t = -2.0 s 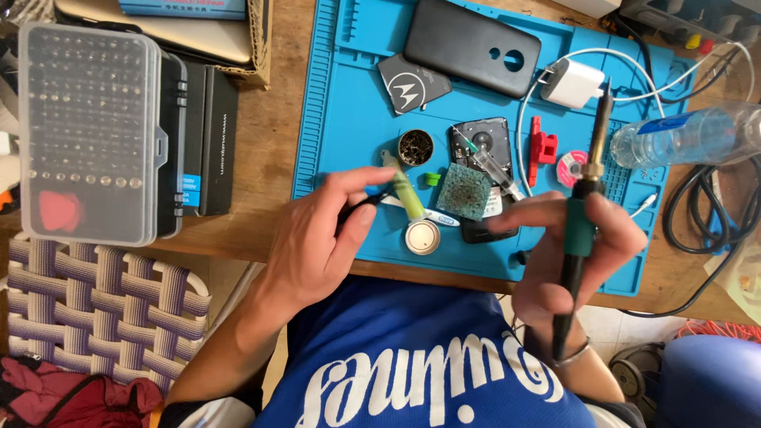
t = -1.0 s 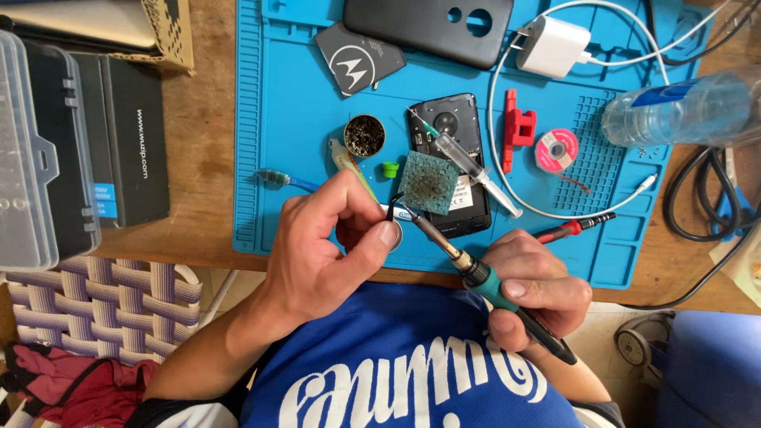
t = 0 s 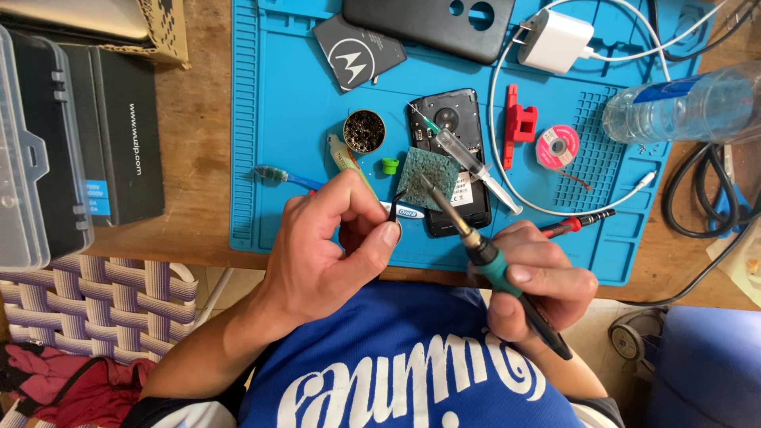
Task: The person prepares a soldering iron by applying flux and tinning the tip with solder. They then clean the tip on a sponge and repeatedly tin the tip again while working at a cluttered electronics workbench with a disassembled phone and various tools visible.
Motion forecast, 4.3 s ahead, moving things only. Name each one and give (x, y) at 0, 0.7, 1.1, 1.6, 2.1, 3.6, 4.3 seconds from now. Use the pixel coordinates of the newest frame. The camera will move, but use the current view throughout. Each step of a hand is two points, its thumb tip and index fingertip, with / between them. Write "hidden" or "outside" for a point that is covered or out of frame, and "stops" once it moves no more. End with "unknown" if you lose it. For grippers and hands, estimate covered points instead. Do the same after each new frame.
soldering iron with green grip: (491, 264) (477, 277) (481, 272) (509, 271) (514, 287) (495, 275) (494, 274)
black curved tweezers: (392, 214) (393, 213) (392, 213) (376, 224) (391, 228) (401, 225) (405, 224)
left hand: (392, 226)/(369, 237) (391, 225)/(366, 235) (392, 226)/(367, 236) (389, 220)/(375, 217) (386, 235)/(388, 227) stops
right hand: (505, 298)/(526, 280) (494, 310)/(504, 288) (496, 307)/(514, 285) (528, 310)/(546, 288) (535, 327)/(552, 297) (511, 312)/(531, 289) (511, 312)/(530, 288)

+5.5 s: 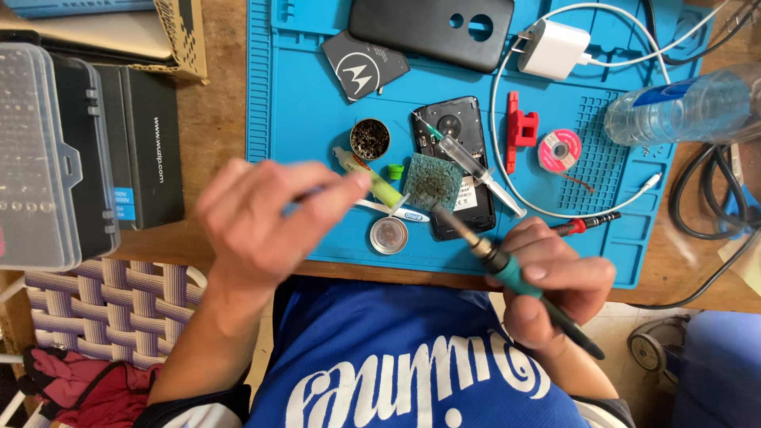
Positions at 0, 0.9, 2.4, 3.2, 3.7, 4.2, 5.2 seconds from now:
soldering iron with green grip: (505, 270) (534, 263) (492, 188) (505, 223) (488, 227) (497, 237) (476, 236)
black curved tweezers: (304, 195) hidden hidden (384, 280) (381, 294) hidden hidden
small round tin of brass wool: (369, 138) (382, 139) (398, 212) (436, 259) (425, 272) (432, 277) (424, 280)
left hand: (358, 177)/(361, 174) (366, 132)/(355, 141) (374, 220)/(365, 216) (376, 281)/(374, 270) (363, 288)/(378, 269) (393, 282)/(393, 270) (364, 250)/(398, 274)
right hand: (528, 299)/(542, 278) (554, 297)/(570, 274) (467, 251)/(483, 192) (431, 291)/(510, 263) (430, 309)/(496, 266) (432, 318)/(504, 278) (433, 319)/(491, 274)

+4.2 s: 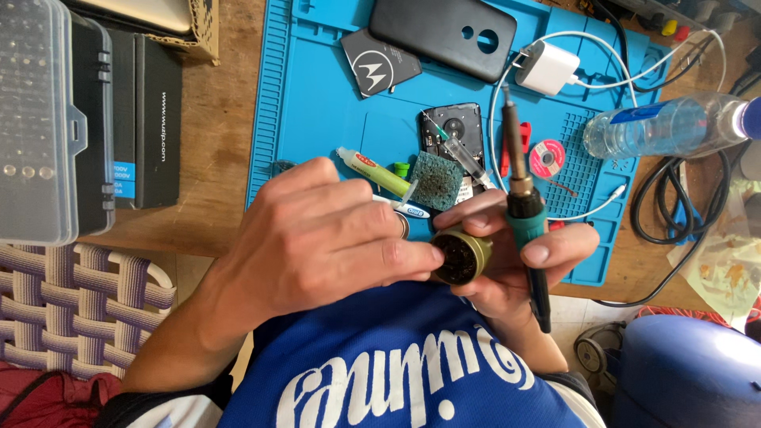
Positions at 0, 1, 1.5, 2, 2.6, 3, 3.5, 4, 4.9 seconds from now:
soldering iron with green grip: (527, 218) (508, 217) (506, 212) (504, 214) (501, 213) (512, 208) (541, 198) (543, 195) (530, 228)
black curved tweezers: hidden hidden hidden hidden (431, 266) (393, 242) (345, 213) (360, 203) (371, 173)
small round tin of brass wool: (459, 257) (452, 260) (450, 256) (448, 257) (451, 256) (457, 250) (479, 236) (477, 228) (407, 186)
left hand: (439, 254)/(435, 245) (413, 224)/(440, 248) (432, 247)/(443, 244) (425, 231)/(438, 246) (434, 257)/(431, 240) (440, 261)/(438, 247) (380, 223)/(381, 203) (379, 206)/(381, 188) (425, 216)/(402, 162)
right hand: (462, 293)/(532, 254) (466, 293)/(520, 252) (471, 285)/(519, 242) (467, 290)/(516, 246) (473, 284)/(517, 241) (480, 278)/(525, 242) (501, 267)/(548, 231) (489, 262)/(547, 230) (465, 256)/(512, 262)

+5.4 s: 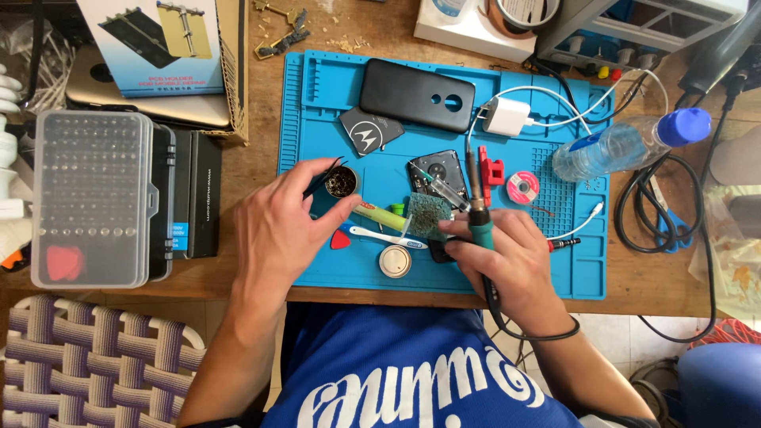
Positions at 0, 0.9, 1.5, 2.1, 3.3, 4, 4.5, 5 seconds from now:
soldering iron with green grip: (480, 228) (464, 222) (564, 240) (533, 215) (533, 216) (564, 215) (504, 217) (549, 209)
black curved tweezers: (319, 180) (309, 193) (399, 239) (391, 251) (390, 245) (385, 243) (390, 256) (379, 240)
green square cleaning sponge: (428, 216) (429, 217) (448, 252) (455, 246) (451, 248) (481, 228) (440, 247) (481, 238)
left hand: (360, 199)/(332, 169) (339, 195)/(333, 180) (437, 257)/(436, 237) (431, 274)/(427, 231) (427, 239)/(420, 238) (411, 239)/(411, 239) (421, 248)/(413, 244) (403, 234)/(403, 227)
right hand: (459, 252)/(448, 247) (444, 238)/(443, 240) (487, 280)/(542, 275) (454, 256)/(514, 243) (463, 245)/(520, 245) (483, 235)/(538, 241) (440, 261)/(483, 241) (482, 238)/(527, 234)

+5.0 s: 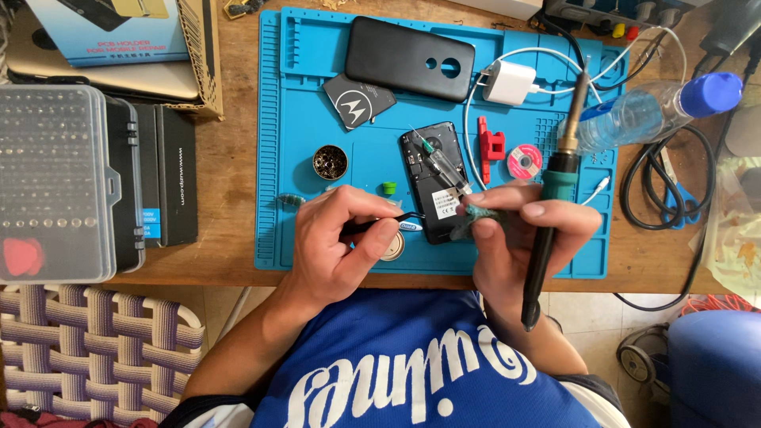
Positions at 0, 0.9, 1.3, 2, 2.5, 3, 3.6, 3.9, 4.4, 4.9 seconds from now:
soldering iron with green grip: (558, 190) (511, 216) (565, 214) (534, 208) (538, 217) (559, 213) (519, 219) (542, 226) (537, 221) (545, 216)
black curved tweezers: (369, 226) (381, 240) (381, 234) (395, 241) (382, 242) (373, 233) (384, 238) (392, 244) (393, 242) (399, 238)
green square cleaning sponge: (480, 220) (440, 235) (451, 229) (444, 223) (438, 226) (469, 231) (438, 222) (455, 234) (451, 229) (455, 220)
left hand: (395, 219)/(395, 211) (414, 234)/(415, 227) (412, 230)/(418, 221) (423, 240)/(421, 216) (407, 236)/(409, 219) (399, 235)/(391, 211) (412, 241)/(405, 217) (421, 245)/(415, 223) (418, 245)/(415, 221) (419, 241)/(420, 219)
right hand: (482, 223)/(531, 218) (436, 238)/(479, 239) (461, 245)/(525, 242) (454, 228)/(493, 232) (444, 230)/(494, 244) (482, 242)/(535, 238) (433, 230)/(472, 241) (453, 239)/(505, 250) (449, 234)/(502, 245) (454, 226)/(510, 242)

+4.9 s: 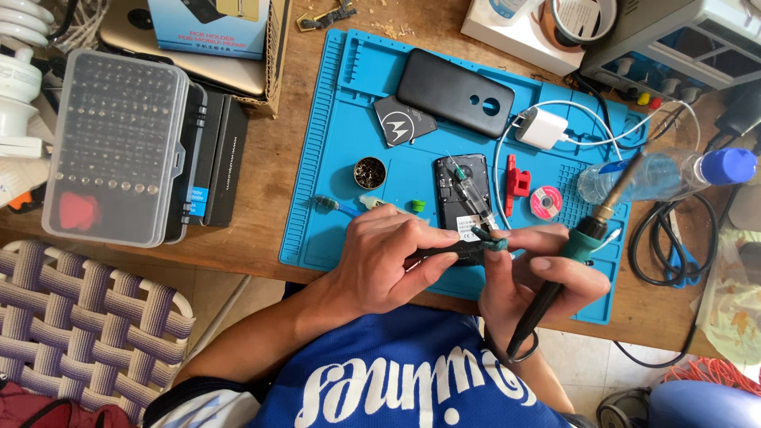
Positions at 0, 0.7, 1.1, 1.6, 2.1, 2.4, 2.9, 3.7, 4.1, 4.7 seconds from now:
soldering iron with green grip: (578, 247) (583, 235) (569, 225) (563, 227) (572, 224) (559, 224) (543, 232) (531, 241) (533, 243) (521, 272)
black curved tweezers: (438, 248) (403, 221) (409, 239) (427, 246) (443, 250) (444, 250) (439, 260) (433, 273) (410, 281) (324, 221)
green square cleaning sponge: (491, 240) (493, 245) (482, 247) (480, 251) (489, 247) (481, 248) (466, 271) (463, 293) (451, 265) (345, 219)
left hand: (457, 254)/(461, 233) (408, 230)/(406, 209) (431, 243)/(423, 229) (438, 242)/(437, 239) (441, 235)/(428, 251) (440, 234)/(428, 249) (463, 279)/(449, 253) (470, 340)/(459, 269) (473, 288)/(444, 267) (366, 220)/(354, 216)
right hand: (490, 246)/(541, 267) (506, 249)/(558, 259) (499, 253)/(546, 251) (492, 258)/(541, 255) (502, 256)/(550, 251) (499, 255)/(541, 249) (483, 267)/(533, 268) (470, 292)/(521, 280) (455, 276)/(507, 274) (575, 325)/(511, 265)

